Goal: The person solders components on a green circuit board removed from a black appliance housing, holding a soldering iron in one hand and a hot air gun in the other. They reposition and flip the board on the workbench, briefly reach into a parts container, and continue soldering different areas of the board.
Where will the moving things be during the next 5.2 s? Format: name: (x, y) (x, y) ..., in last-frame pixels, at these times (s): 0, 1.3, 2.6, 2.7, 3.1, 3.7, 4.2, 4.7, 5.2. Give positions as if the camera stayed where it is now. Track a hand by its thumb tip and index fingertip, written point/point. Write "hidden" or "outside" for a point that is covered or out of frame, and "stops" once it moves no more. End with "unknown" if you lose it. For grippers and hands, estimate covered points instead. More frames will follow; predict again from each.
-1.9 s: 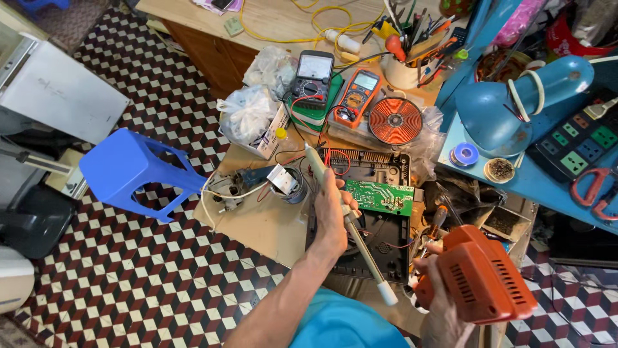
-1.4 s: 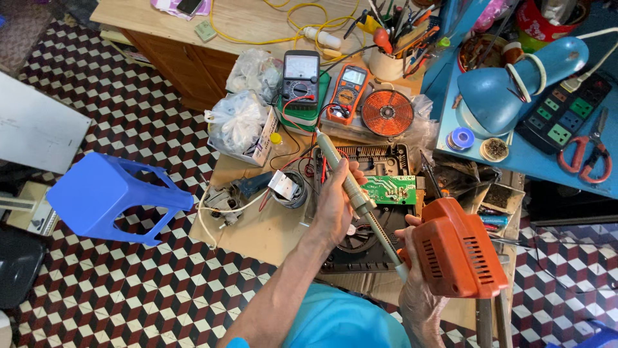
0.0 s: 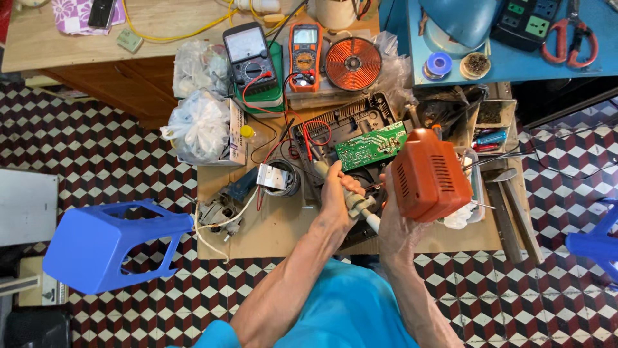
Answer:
beige desoldering pump: (354, 202) (318, 138) (340, 105) (341, 106) (339, 107) (340, 113) stops
orange soldering gun: (427, 177) (443, 188) (429, 178) stops
left hand: (338, 155)/(340, 169) (348, 160)/(347, 160) (352, 100)/(351, 100) (355, 101)/(349, 100) (359, 101)/(354, 101) (360, 106)/(355, 108) (362, 110)/(354, 111) stops
right hand: (391, 179)/(397, 174) (413, 197)/(412, 194) (404, 184)/(405, 185) (403, 183)/(404, 185) stops

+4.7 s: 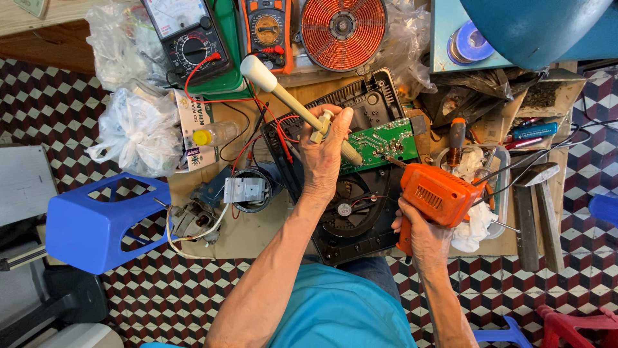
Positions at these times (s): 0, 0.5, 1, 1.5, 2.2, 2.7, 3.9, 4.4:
left hand: (348, 117)/(339, 113) (345, 116)/(337, 112) (345, 115)/(337, 112) (344, 114)/(336, 112) (343, 113)/(336, 111) (341, 103)/(336, 101) (344, 103)/(340, 108) (336, 113)/(328, 122)

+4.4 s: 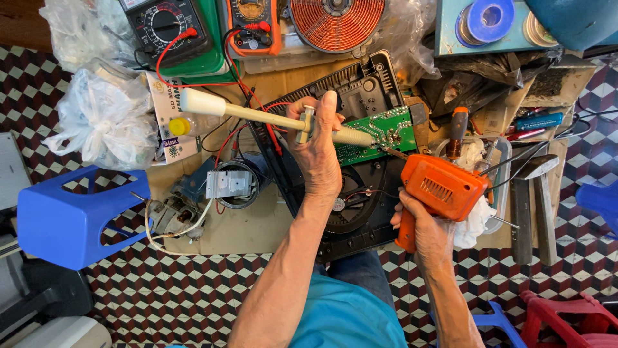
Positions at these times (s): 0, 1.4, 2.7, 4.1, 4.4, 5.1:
beige desoldering pump: (301, 125) (279, 126) (302, 131) stops
orange soldering gun: (441, 189) (514, 244) (510, 194) stops
green circuit board: (373, 135) (373, 135) (378, 135) (435, 96) (430, 90) (437, 95)
left hand: (330, 100)/(321, 111) (303, 120)/(285, 115) (371, 164)/(369, 102) (415, 131)/(427, 61) (414, 141)/(412, 54) (428, 146)/(424, 91)
right hand: (405, 193)/(405, 188) (468, 235)/(503, 220) (468, 221)/(494, 209) (439, 114)/(443, 117) (446, 111)/(443, 107) (470, 104)/(463, 93)

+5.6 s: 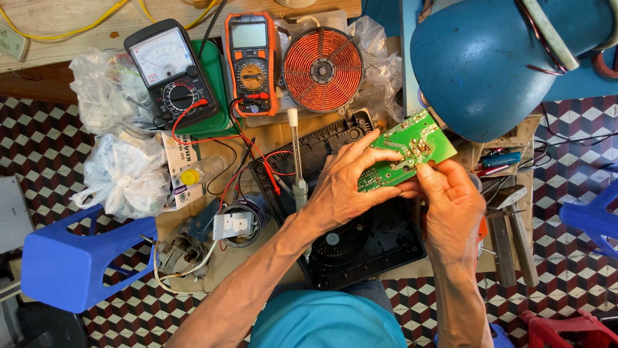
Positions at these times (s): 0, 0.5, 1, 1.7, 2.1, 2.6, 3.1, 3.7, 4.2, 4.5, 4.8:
beige desoldering pump: (299, 186) (299, 186) (299, 186) (282, 206) (342, 294) outside (409, 344) (338, 287) (235, 216) (254, 180) (265, 185)
orange soldering gun: (482, 228) (482, 228) (482, 228) (458, 233) (461, 231) (461, 231) (461, 231) (461, 231) (472, 231) (519, 284) (549, 188)
green circuit board: (404, 153) (368, 179) (360, 182) stops
left hand: (396, 194)/(394, 158) (372, 205)/(375, 181) (328, 199)/(318, 176) (304, 202)/(295, 191) (351, 272)/(345, 257) (381, 320)/(416, 324) (425, 338)/(446, 339) (354, 262)/(351, 250) (253, 196)/(267, 201) (273, 159)/(279, 156) (282, 167)/(288, 168)
right hand: (423, 170)/(418, 158) (460, 247)/(471, 234) (455, 261)/(486, 248) (446, 250)/(488, 231) (583, 296)/(556, 250) outside/(442, 336) (479, 344)/(441, 318) (512, 291)/(513, 275) (470, 260)/(503, 240) (461, 260)/(470, 250) (491, 178)/(496, 172)

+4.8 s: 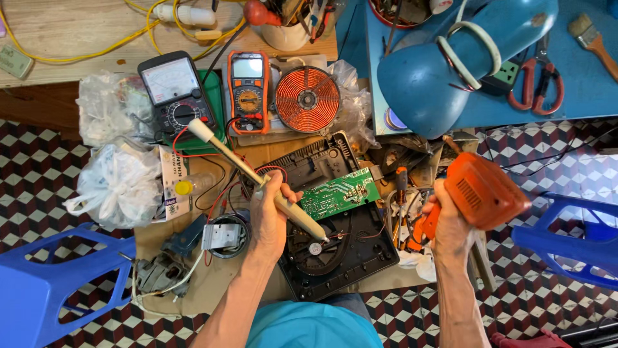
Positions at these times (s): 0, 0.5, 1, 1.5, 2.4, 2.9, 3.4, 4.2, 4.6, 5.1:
beige desoldering pump: (265, 185) (255, 191) (258, 193) (257, 197) (281, 194) (280, 194) (279, 194) (257, 179) (270, 172) (278, 164)
orange soldering gun: (480, 192) (485, 165) (482, 168) (483, 170) (477, 174) (475, 172) (476, 171) (468, 214) (407, 245) (397, 241)
left hand: (275, 176)/(279, 178) (267, 182)/(269, 183) (270, 184)/(272, 185) (267, 187)/(270, 186) (294, 188)/(295, 186) (292, 187)/(294, 186) (291, 188)/(293, 187) (267, 168)/(273, 177) (283, 157)/(284, 162) (277, 156)/(287, 153)
right hand: (439, 185)/(443, 182) (446, 161)/(449, 162) (443, 164)/(447, 164) (445, 164)/(452, 162) (442, 167)/(446, 165) (441, 164)/(444, 161) (441, 164)/(444, 161) (425, 213)/(428, 203) (376, 252)/(384, 244) (368, 249)/(376, 239)

